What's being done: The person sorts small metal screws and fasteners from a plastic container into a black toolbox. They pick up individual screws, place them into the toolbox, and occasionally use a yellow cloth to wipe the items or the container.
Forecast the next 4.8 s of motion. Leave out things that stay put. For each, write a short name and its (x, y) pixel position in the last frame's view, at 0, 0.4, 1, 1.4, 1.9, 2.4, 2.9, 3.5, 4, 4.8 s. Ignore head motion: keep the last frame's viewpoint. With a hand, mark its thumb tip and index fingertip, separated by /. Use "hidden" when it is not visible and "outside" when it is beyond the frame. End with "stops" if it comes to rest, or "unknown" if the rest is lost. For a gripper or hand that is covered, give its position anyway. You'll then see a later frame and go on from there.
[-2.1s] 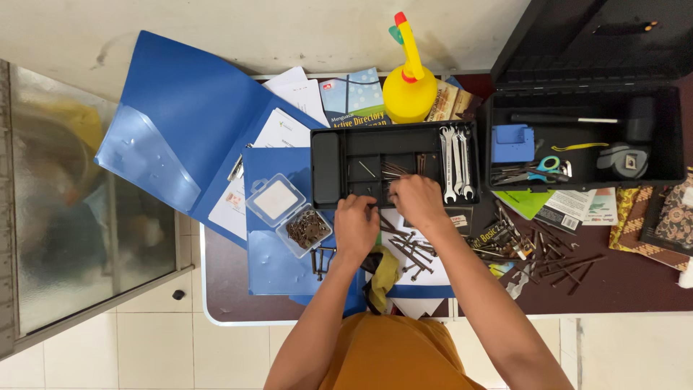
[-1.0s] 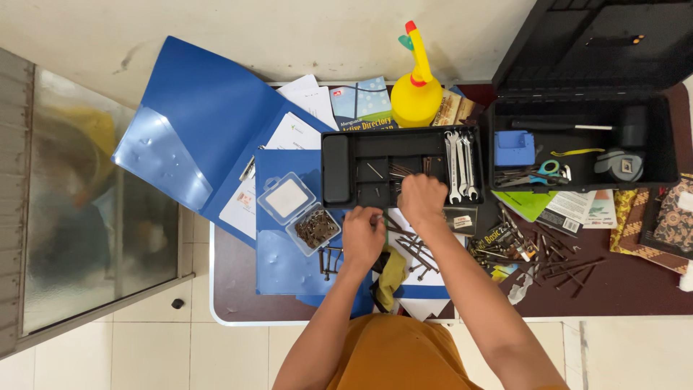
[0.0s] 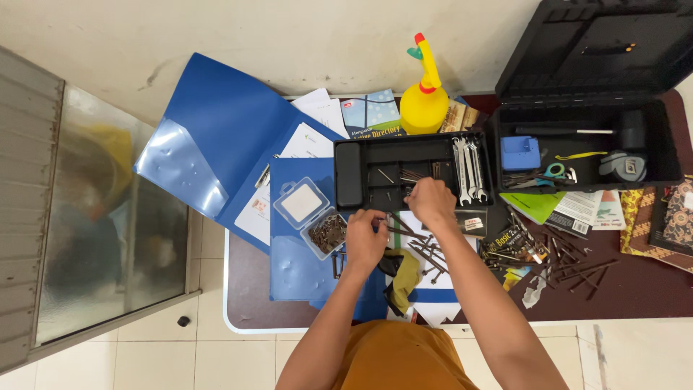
thin metal nail: (409, 195) (374, 214) (342, 239) (346, 239) (356, 247) (360, 250) hidden hidden hidden hidden
left hand: (383, 224)/(383, 218) (370, 219)/(367, 213) (326, 238)/(327, 232) (331, 238)/(332, 231) (337, 247)/(337, 238) (322, 251)/(331, 239) (329, 261)/(332, 256) (327, 260)/(329, 256) (367, 234)/(367, 226) (400, 217)/(401, 210)
right hand: (406, 201)/(414, 199) (379, 216)/(380, 209) (345, 234)/(343, 229) (353, 238)/(349, 233) (355, 247)/(352, 242) (358, 250)/(355, 246) (342, 252)/(342, 253) (337, 258)/(341, 250) (375, 226)/(373, 228) (421, 220)/(420, 215)

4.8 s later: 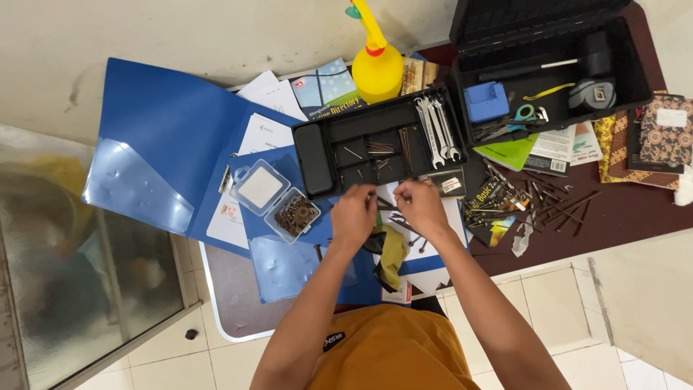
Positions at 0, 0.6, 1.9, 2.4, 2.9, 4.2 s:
long rusty nail: (384, 202) (370, 209) (410, 185) (414, 146) hidden hidden
long rusty nail: hidden hidden (426, 173) (419, 143) hidden hidden
left hand: (374, 198)/(374, 191) (368, 224)/(368, 218) (412, 192)/(412, 183) (416, 157)/(407, 149) (400, 166)/(403, 156) (369, 214)/(367, 209)
right hand: (397, 197)/(395, 191) (392, 210)/(391, 206) (425, 186)/(422, 178) (420, 157)/(422, 149) (421, 163)/(412, 146) (390, 207)/(390, 198)

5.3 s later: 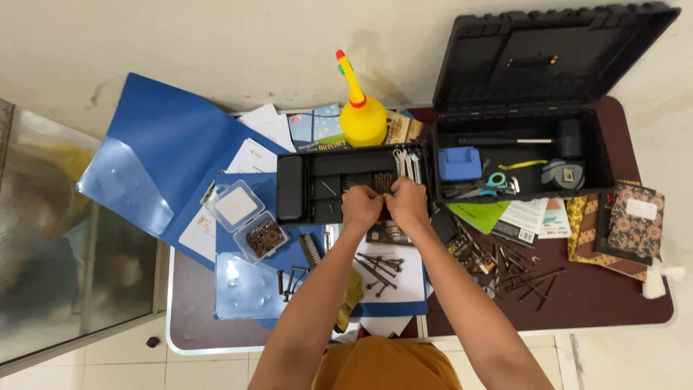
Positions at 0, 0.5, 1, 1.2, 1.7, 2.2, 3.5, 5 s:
long rusty nail: hidden hidden (376, 258) (376, 257) (372, 250) (378, 245) (388, 209) hidden
long rusty nail: hidden hidden hidden hidden hidden (354, 238) (381, 210) hidden
long rusty nail: hidden hidden (376, 274) (376, 274) (376, 274) (376, 274) (376, 274) (384, 262)
left hand: (382, 197)/(379, 200) (366, 254)/(368, 249) (359, 256)/(361, 251) (357, 259)/(356, 253) (361, 254)/(362, 250) (345, 238)/(345, 234) (378, 208)/(376, 206) (356, 272)/(361, 265)
right hand: (386, 194)/(395, 189) (383, 246)/(384, 241) (383, 266)/(383, 258) (383, 265)/(385, 257) (379, 255)/(381, 246) (383, 247)/(385, 236) (388, 205)/(394, 203) (397, 259)/(396, 257)

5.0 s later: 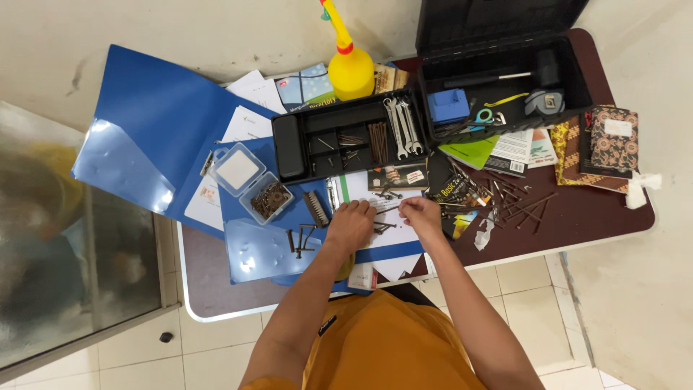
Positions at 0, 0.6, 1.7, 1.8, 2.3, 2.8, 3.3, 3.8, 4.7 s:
long rusty nail: (390, 209) (411, 199) (383, 138) (382, 142) hidden hidden hidden hidden hidden
long rusty nail: (382, 224) (371, 205) (356, 141) (355, 142) hidden hidden hidden hidden hidden
small dark screw: hidden (382, 230) (382, 230) (382, 230) (382, 230) (379, 229) (376, 225) (331, 206) (309, 161)
small dark screw: hidden hidden hidden hidden hidden (384, 227) (381, 225) (363, 201) (320, 161)
left hand: (364, 221)/(368, 214) (362, 212)/(363, 210) (379, 149)/(376, 153) (379, 152)/(377, 154) (372, 211)/(372, 207) (368, 232)/(370, 231) (366, 229)/(369, 227) (337, 208)/(334, 195) (298, 164)/(303, 153)
right hand: (402, 207)/(401, 206) (418, 176)/(410, 178) (382, 143)/(387, 137) (383, 146)/(387, 141) (388, 210)/(382, 205) (387, 230)/(386, 229) (387, 224)/(390, 223) (367, 203)/(365, 200) (319, 163)/(318, 158)

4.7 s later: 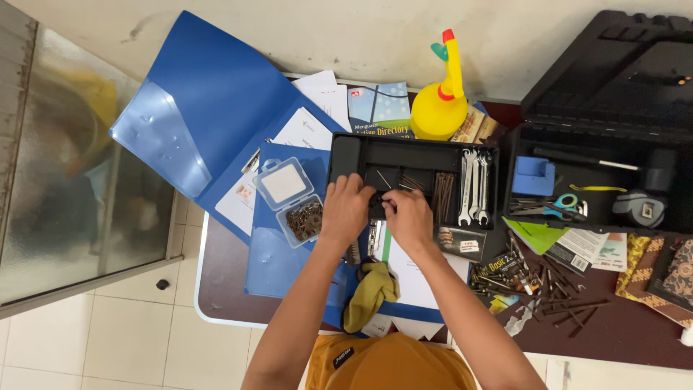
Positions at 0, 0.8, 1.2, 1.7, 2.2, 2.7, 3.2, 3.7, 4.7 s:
small dark screw: (387, 203) (385, 205) (434, 199) (413, 202) hidden hidden hidden hidden hidden
short metal bolt: hidden hidden (429, 252) (429, 252) (429, 252) (433, 254) (430, 256) (418, 246) (368, 206)
short metal bolt: hidden hidden (442, 257) (442, 257) (442, 257) (442, 260) (439, 261) (430, 250) (381, 202)
left hand: (364, 201)/(373, 191) (366, 202)/(366, 200) (369, 201)/(367, 197) (406, 204)/(406, 199) (427, 238)/(428, 237) (439, 262)/(432, 258) (434, 265)/(432, 260) (421, 255)/(420, 252) (367, 207)/(363, 208)
right hand: (385, 204)/(385, 198) (388, 210)/(389, 203) (435, 204)/(438, 195) (418, 206)/(417, 198) (455, 225)/(456, 216) (444, 268)/(446, 260) (443, 274)/(445, 261) (433, 256)/(431, 248) (387, 200)/(385, 197)

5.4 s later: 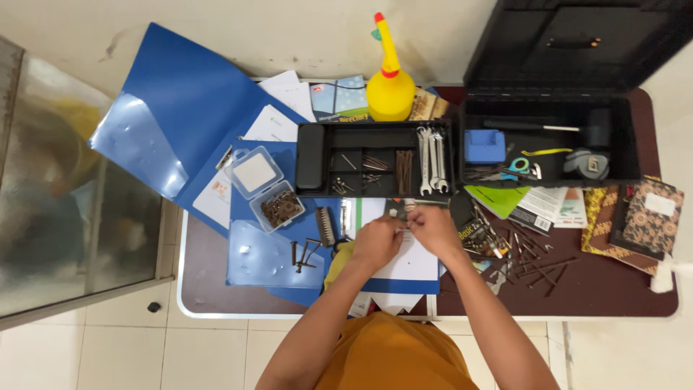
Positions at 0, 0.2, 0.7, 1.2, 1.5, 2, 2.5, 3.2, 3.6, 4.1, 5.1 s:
small metal screw: (406, 222) (414, 229) (406, 233) (349, 191) (344, 191) (354, 193) hidden hidden hidden hidden hidden
left hand: (402, 234)/(403, 229) (405, 236)/(408, 230) (398, 236)/(398, 235) (340, 193)/(336, 195) (335, 190)/(333, 192) (351, 200)/(352, 194) (351, 202)/(351, 196) (436, 240)/(438, 232) (436, 245)/(436, 248) (450, 240)/(443, 243) (430, 223)/(427, 216)
right hand: (410, 222)/(410, 216) (419, 233)/(417, 229) (412, 237)/(410, 229) (357, 192)/(355, 187) (350, 192)/(347, 187) (360, 195)/(354, 186) (371, 200)/(368, 190) (465, 231)/(458, 222) (467, 240)/(465, 235) (465, 239)/(463, 235) (455, 214)/(457, 214)

